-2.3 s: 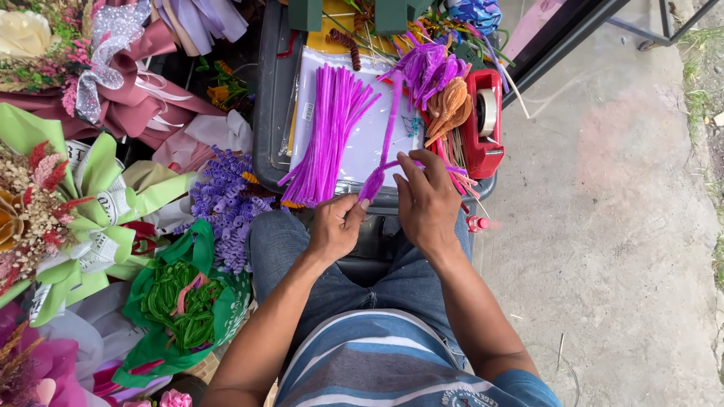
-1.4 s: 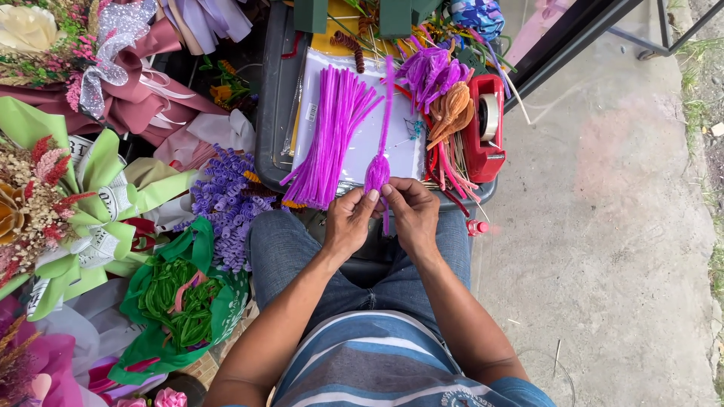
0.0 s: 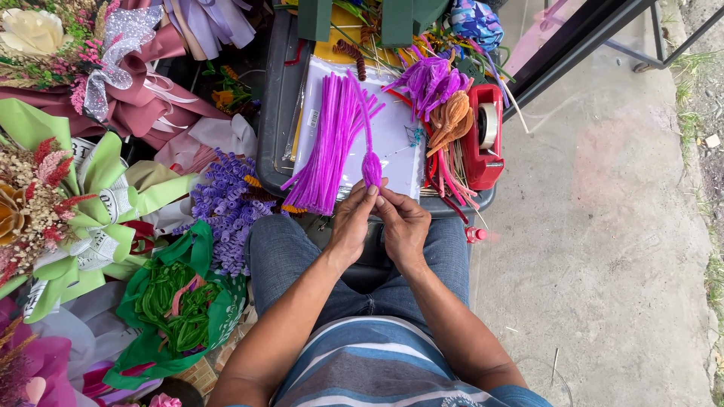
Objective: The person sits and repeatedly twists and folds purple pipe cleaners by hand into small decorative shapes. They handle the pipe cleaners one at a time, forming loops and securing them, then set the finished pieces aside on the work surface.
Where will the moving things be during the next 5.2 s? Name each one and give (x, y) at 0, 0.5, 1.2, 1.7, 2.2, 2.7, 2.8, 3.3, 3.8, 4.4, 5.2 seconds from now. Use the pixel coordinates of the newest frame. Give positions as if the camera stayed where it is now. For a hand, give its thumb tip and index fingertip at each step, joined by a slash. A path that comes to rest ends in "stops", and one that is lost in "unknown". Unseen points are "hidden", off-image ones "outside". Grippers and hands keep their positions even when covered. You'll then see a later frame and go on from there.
purple pipe cleaner petal: (371, 170) (373, 184) (381, 200) (379, 210) (376, 205) (369, 211) (369, 213) (370, 208) (374, 214) (384, 193) (379, 191)
left hand: (379, 186)/(388, 179) (393, 202)/(405, 199) (382, 182)/(383, 193) (379, 183)/(374, 198) (374, 195)/(376, 199) (371, 196)/(367, 206) (375, 199)/(368, 207) (372, 189)/(367, 202) (348, 172)/(376, 165) (366, 201)/(367, 190) (379, 210)/(375, 197)
right hand: (377, 197)/(380, 186) (390, 214)/(368, 219) (384, 215)/(392, 237) (388, 225)/(392, 242) (387, 220)/(382, 234) (370, 233)/(375, 250) (368, 236)/(376, 254) (369, 228)/(380, 255) (379, 234)/(386, 253) (389, 211)/(385, 225) (367, 211)/(376, 235)

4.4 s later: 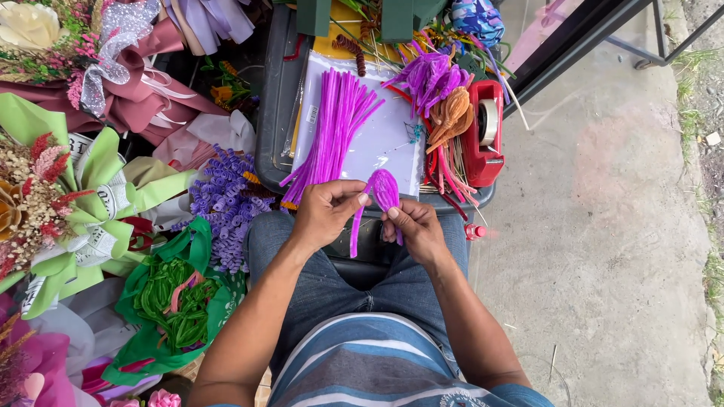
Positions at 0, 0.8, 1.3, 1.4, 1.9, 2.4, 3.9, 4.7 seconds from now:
purple pipe cleaner petal: (385, 190) (380, 188) (384, 183) (384, 183) (385, 194) (388, 190) (361, 200) (373, 204)
left hand: (366, 198)/(367, 186) (379, 207)/(375, 194) (375, 209)/(380, 190) (366, 209)/(377, 190) (352, 195)/(360, 188) (351, 197)/(362, 188) (374, 196)/(366, 200) (381, 224)/(379, 219)
right hand: (389, 208)/(385, 222) (368, 208)/(377, 232) (372, 203)/(377, 224) (382, 199)/(382, 217) (387, 212)/(389, 231) (389, 207)/(386, 225) (375, 215)/(379, 235) (383, 222)/(391, 240)

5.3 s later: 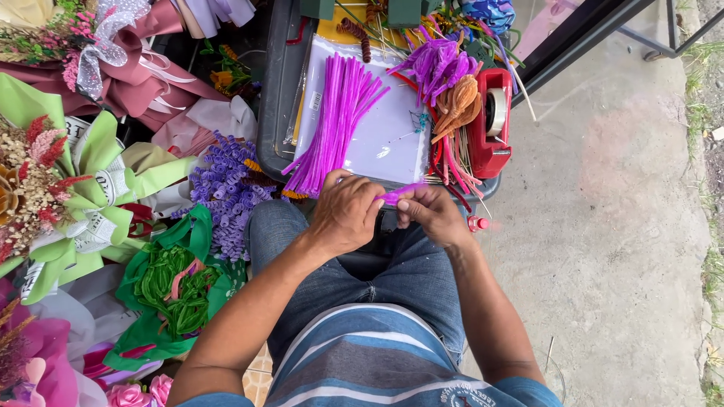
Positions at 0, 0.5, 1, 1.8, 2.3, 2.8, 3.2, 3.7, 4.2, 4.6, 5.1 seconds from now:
purple pipe cleaner petal: (387, 198) (375, 182) (381, 192) (389, 207) (371, 202) (369, 215) (370, 227) (377, 196) (387, 195) (384, 202) (382, 205)
left hand: (382, 201)/(381, 196) (370, 186)/(369, 182) (378, 197)/(383, 196) (384, 205)/(385, 207) (375, 205)/(376, 201) (375, 223)/(379, 221) (382, 234)/(376, 235) (386, 193)/(374, 164) (394, 185)/(391, 185) (391, 185)/(388, 193) (389, 178)/(383, 199)
right hand: (397, 204)/(393, 204) (389, 194)/(386, 188) (386, 206)/(382, 205) (388, 198)/(390, 204) (377, 207)/(381, 198) (381, 228)/(391, 225) (384, 225)/(384, 242) (388, 223)/(387, 230) (380, 214)/(380, 210) (389, 209)/(392, 204) (373, 223)/(380, 218)

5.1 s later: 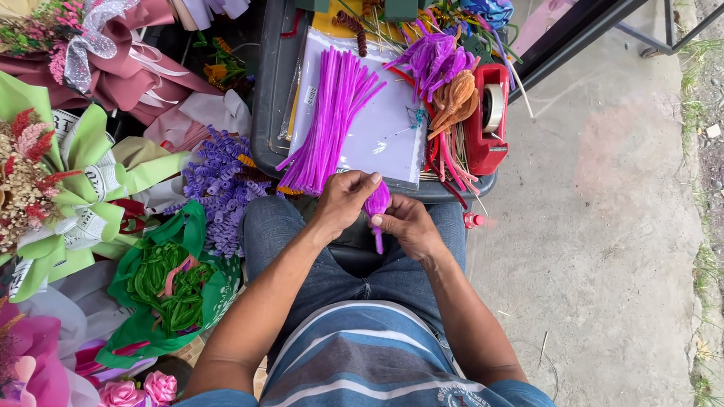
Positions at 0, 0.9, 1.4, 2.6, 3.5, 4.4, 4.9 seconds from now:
purple pipe cleaner petal: (377, 200) (377, 208) (382, 205) (380, 208) (381, 221) (383, 219) (381, 196)
left hand: (384, 174)/(378, 195) (381, 182)/(369, 203) (385, 177)/(374, 200) (388, 180)/(379, 197) (374, 195)/(401, 204) (380, 194)/(403, 201) (389, 182)/(387, 192)
right hand: (368, 219)/(375, 213) (369, 226)/(374, 217) (370, 213)/(381, 214) (378, 207)/(380, 215) (380, 214)/(375, 226) (374, 214)/(382, 235) (377, 218)/(378, 214)

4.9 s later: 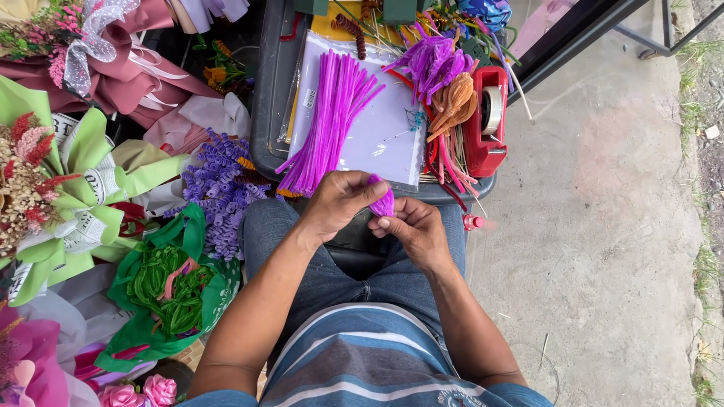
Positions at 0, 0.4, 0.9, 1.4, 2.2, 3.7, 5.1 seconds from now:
purple pipe cleaner petal: (381, 198) (375, 201) (379, 204) (388, 189) (379, 183) (379, 198) (394, 181)
left hand: (388, 184)/(387, 194) (385, 177)/(370, 201) (387, 180)/(367, 210) (382, 163)/(377, 195) (386, 187)/(381, 197) (394, 172)/(380, 196) (372, 166)/(383, 165)
right hand: (377, 220)/(378, 216) (370, 224)/(373, 218) (372, 222)/(372, 220) (380, 216)/(379, 211) (372, 206)/(382, 208) (378, 216)/(379, 225) (392, 205)/(382, 204)

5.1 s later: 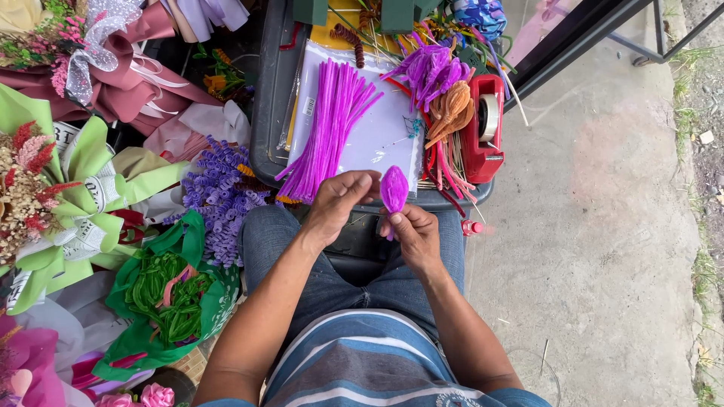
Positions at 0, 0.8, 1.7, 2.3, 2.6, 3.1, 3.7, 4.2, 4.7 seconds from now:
purple pipe cleaner petal: (394, 189) (374, 184) (451, 72) hidden hidden hidden hidden hidden hidden
small bunch of straight purple pipe cleaners: hidden hidden hidden hidden hidden (304, 108) (364, 222) (350, 208) (345, 205)
left hand: (372, 175)/(383, 173) (367, 184)/(366, 187) (339, 220)/(342, 217) (337, 138)/(331, 133) (326, 133)/(316, 134) (305, 105)/(307, 108) (361, 228)/(362, 231) (352, 211)/(355, 223) (342, 210)/(346, 217)
right hand: (392, 213)/(382, 212) (375, 209)/(380, 195) (435, 86)/(471, 80) (412, 216)/(410, 209) (408, 216)/(408, 211) (409, 215)/(406, 211) (408, 166)/(399, 158) (414, 173)/(400, 166) (406, 171)/(399, 172)

